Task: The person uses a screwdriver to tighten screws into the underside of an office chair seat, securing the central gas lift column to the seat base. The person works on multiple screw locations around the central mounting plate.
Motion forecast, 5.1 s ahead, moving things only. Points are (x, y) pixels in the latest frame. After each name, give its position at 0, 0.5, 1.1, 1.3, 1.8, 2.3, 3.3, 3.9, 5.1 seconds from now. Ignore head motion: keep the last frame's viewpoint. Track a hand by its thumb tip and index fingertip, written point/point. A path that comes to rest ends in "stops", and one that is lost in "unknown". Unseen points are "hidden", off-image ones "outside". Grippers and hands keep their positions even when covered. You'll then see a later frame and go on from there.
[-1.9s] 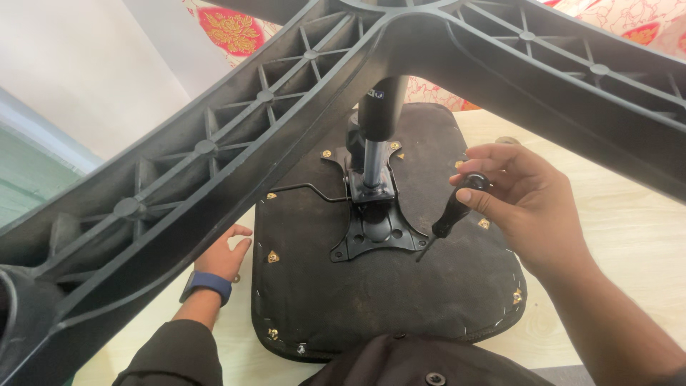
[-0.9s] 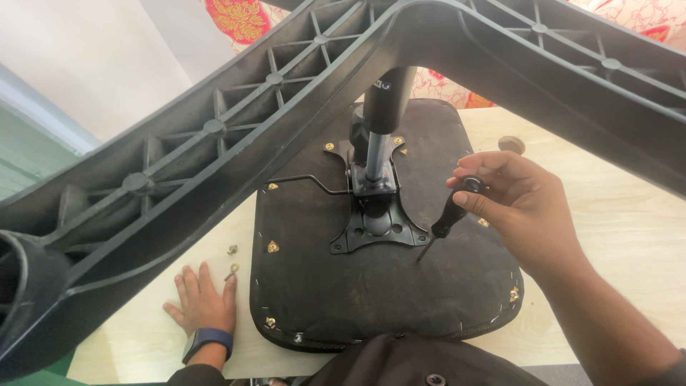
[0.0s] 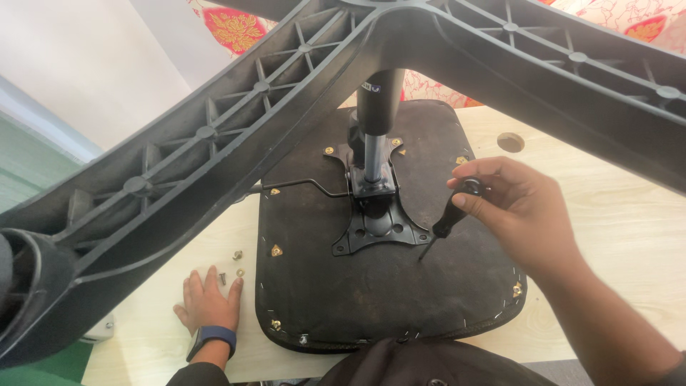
black-handled screwdriver: (451, 214) (445, 226) (465, 240) (451, 241) (405, 255) (399, 260) hidden (432, 261) (404, 280)
black office chair: (377, 209) (377, 209) (377, 217) (381, 212) (389, 214) (409, 211) (395, 205) (408, 209) (409, 201)
left hand: (240, 280)/(211, 270) (239, 274)/(205, 255) (274, 248)/(258, 248) (279, 249)/(257, 246) (285, 248)/(262, 250) (301, 260)/(282, 266) (335, 285)/(301, 306) (353, 280)/(325, 307) (307, 180)/(290, 161)
right hand: (457, 200)/(457, 177) (436, 225)/(440, 188) (434, 216)/(441, 191) (422, 226)/(432, 205) (392, 269)/(397, 245) (394, 279)/(398, 253) (419, 289)/(423, 262) (413, 272)/(437, 256) (371, 318)/(403, 273)

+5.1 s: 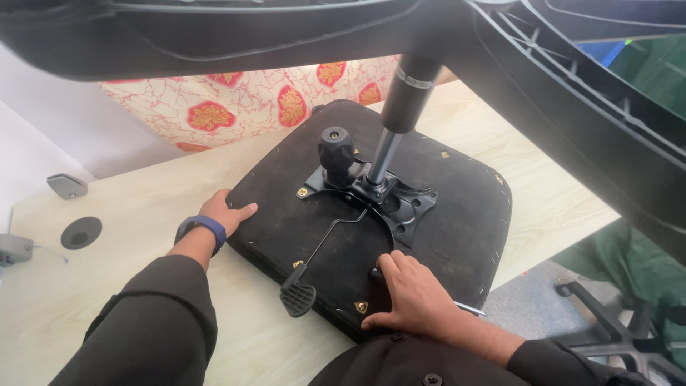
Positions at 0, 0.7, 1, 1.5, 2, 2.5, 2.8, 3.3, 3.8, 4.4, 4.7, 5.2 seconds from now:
black-handled screwdriver: (386, 279) (390, 277) (392, 272) (397, 257) (404, 241) (411, 227) (399, 215) (366, 197) (348, 225) stops
black office chair: (379, 202) (371, 216) (361, 216) (362, 212) (362, 216) (375, 221) (372, 223) (373, 223) (368, 211) stops
brass screw: (302, 192) (302, 192) (302, 192) (302, 192) (302, 192) (302, 192) (302, 192) (302, 192) (302, 192) (321, 273) stops
left hand: (255, 208)/(229, 192) (249, 253)/(214, 243) (247, 274)/(202, 273) (256, 285)/(208, 287) (285, 332)/(235, 336) (292, 302)/(266, 346) (285, 282)/(277, 298) (290, 302)/(273, 320) (329, 284)/(338, 262) (333, 276)/(338, 269) stops
right hand: (366, 327)/(383, 273) (368, 309)/(388, 261) (375, 299)/(383, 244) (386, 276)/(391, 248) (395, 263)/(396, 238) (409, 245)/(404, 216) (388, 235)/(387, 213) (354, 188)/(361, 163) (338, 226)/(341, 202) (326, 235)/(334, 208) stops

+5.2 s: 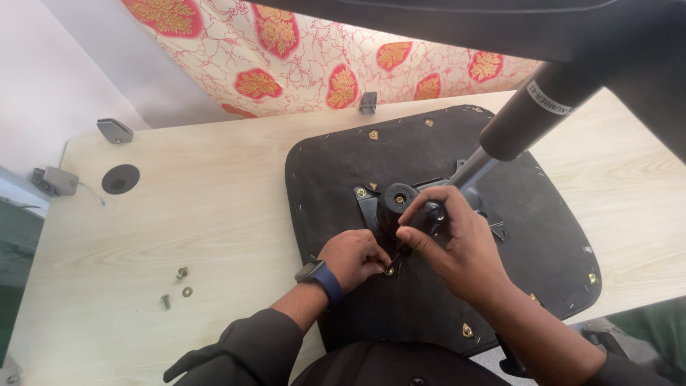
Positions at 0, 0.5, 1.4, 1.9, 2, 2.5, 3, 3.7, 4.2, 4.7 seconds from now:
black-handled screwdriver: (422, 227) (437, 225) (431, 230) (427, 229) (428, 229) (395, 239) (425, 234) (416, 215) (407, 221) (415, 225)
brass screw: (389, 271) (391, 266) (391, 266) (390, 266) (390, 265) (394, 269) (402, 267) (469, 247) (474, 226) (444, 230)
left hand: (381, 268)/(388, 263) (382, 266)/(387, 263) (382, 267)/(387, 264) (383, 266)/(388, 264) (382, 265)/(388, 263) (382, 264)/(379, 259) (384, 270)/(390, 264) (408, 257)/(411, 247) (398, 255)/(409, 234) (411, 250)/(422, 222)
right hand: (400, 233)/(417, 207) (428, 213)/(445, 198) (418, 222)/(437, 204) (410, 222)/(430, 207) (411, 223)/(431, 206) (378, 257)/(378, 231) (401, 249)/(411, 238) (402, 219)/(405, 205) (416, 228)/(401, 187) (418, 227)/(410, 200)

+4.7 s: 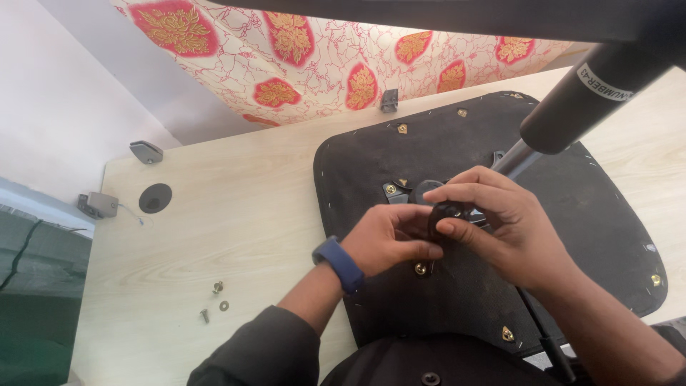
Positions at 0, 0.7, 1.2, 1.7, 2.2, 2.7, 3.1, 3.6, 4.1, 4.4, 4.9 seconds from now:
left hand: (437, 252)/(448, 221) (441, 248)/(454, 215) (438, 245)/(447, 215) (443, 248)/(452, 224) (443, 246)/(448, 218) (438, 244)/(445, 216) (438, 242)/(444, 206) (443, 253)/(440, 225) (442, 243)/(451, 221) (434, 244)/(443, 213) (431, 244)/(434, 204)
right hand: (442, 228)/(432, 199) (461, 224)/(441, 174) (464, 224)/(447, 189) (461, 224)/(443, 195) (457, 223)/(435, 196) (452, 226)/(440, 205) (454, 218)/(437, 185) (446, 228)/(435, 172) (453, 209)/(435, 185) (448, 213)/(439, 192) (444, 223)/(435, 192)

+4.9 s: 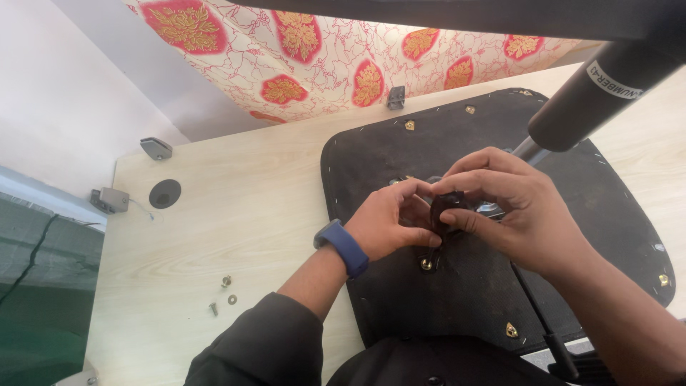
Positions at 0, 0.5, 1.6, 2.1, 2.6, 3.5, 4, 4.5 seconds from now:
left hand: (434, 242)/(437, 202) (434, 247)/(449, 229) (438, 245)/(444, 223) (438, 241)/(444, 223) (433, 237)/(439, 214) (432, 246)/(439, 221) (430, 245)/(443, 211) (435, 244)/(446, 216)
right hand: (447, 221)/(439, 190) (443, 231)/(435, 196) (443, 225)/(430, 191) (446, 216)/(430, 182) (455, 211)/(443, 195) (444, 220)/(433, 184) (461, 216)/(439, 189) (454, 224)/(437, 189)

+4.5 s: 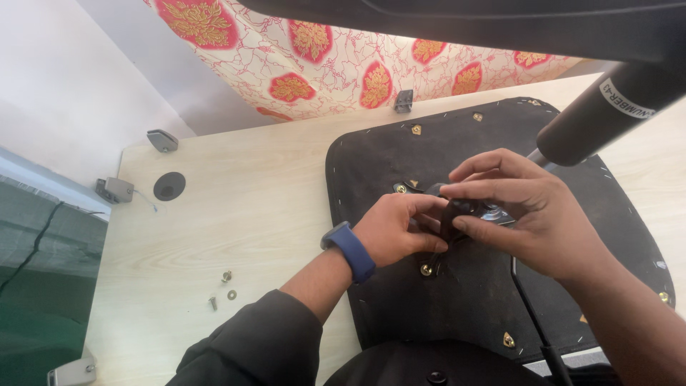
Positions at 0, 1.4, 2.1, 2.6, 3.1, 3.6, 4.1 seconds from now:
left hand: (440, 247)/(452, 221) (450, 249)/(456, 229) (448, 255)/(451, 231) (449, 252)/(458, 222) (449, 252)/(460, 223) (452, 254)/(463, 219) (448, 260)/(448, 238)

